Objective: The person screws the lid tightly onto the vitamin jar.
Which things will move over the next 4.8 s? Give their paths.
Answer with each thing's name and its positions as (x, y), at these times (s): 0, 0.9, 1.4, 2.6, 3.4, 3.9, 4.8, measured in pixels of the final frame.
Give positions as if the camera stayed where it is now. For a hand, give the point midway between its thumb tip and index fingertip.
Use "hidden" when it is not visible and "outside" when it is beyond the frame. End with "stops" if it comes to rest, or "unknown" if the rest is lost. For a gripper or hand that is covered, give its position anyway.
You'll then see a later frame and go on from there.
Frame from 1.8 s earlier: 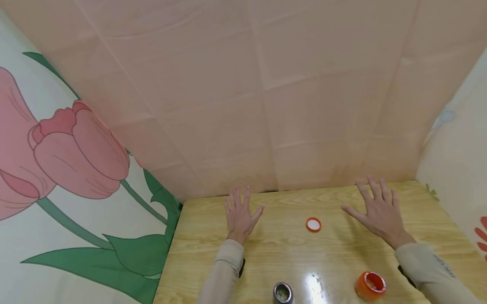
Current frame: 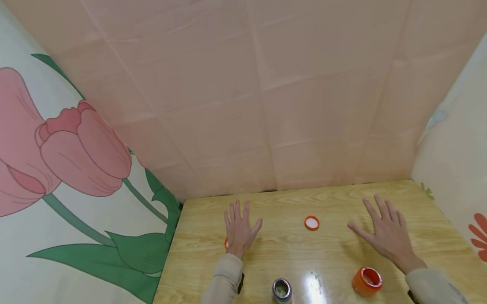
left hand: (264, 210) (267, 217) (265, 221) (258, 228) (254, 231) (252, 232) (247, 235)
right hand: (367, 212) (370, 225) (366, 233) (348, 248) (338, 257) (332, 259) (314, 280)

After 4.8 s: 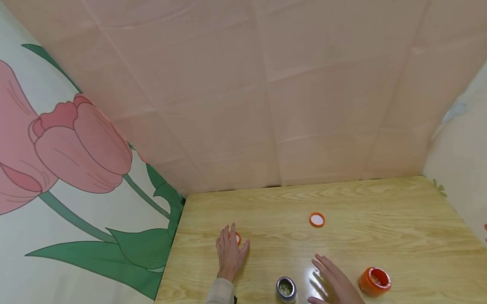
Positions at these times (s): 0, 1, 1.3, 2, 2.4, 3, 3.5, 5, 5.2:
left hand: (250, 232) (245, 236) (246, 237) (244, 239) (244, 240) stops
right hand: (319, 280) (305, 287) (301, 290) (298, 289) (295, 290) stops

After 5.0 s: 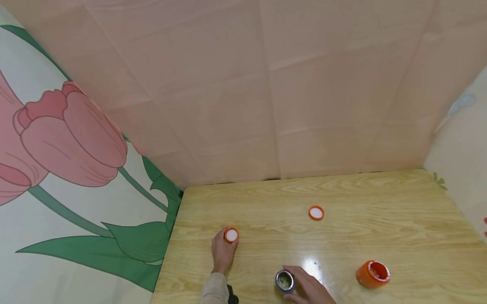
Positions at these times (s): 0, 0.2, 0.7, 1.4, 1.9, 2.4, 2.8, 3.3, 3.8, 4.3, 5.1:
orange jar lid with white lining: (231, 235) (231, 236) (234, 236) (236, 237) (242, 238) (245, 240) (247, 242) (251, 245) (256, 250) (260, 254) (266, 262)
gray vitamin jar: (285, 283) (286, 283) (286, 282) (286, 283) (291, 284) (295, 285) (297, 285) (301, 287) (303, 287) (307, 287) (311, 289)
left hand: (242, 235) (242, 235) (244, 235) (246, 236) (251, 238) (256, 239) (258, 240) (262, 244) (267, 250) (271, 254) (277, 261)
right hand: (293, 282) (292, 282) (293, 282) (293, 283) (298, 284) (302, 284) (304, 285) (307, 286) (310, 286) (313, 286) (316, 289)

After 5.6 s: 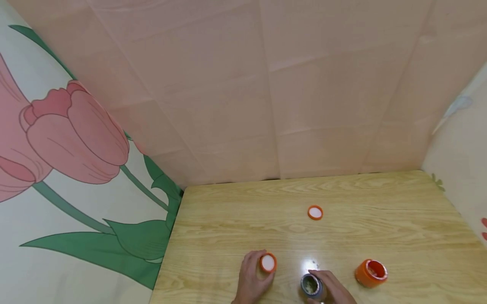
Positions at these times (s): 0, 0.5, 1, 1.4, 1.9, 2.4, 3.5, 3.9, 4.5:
orange jar lid with white lining: (268, 263) (270, 266) (273, 270) (277, 277) (286, 285) (290, 287) (295, 289) (297, 290) (299, 291)
left hand: (279, 263) (282, 266) (283, 270) (288, 277) (299, 285) (303, 288) (309, 290) (312, 290) (314, 291)

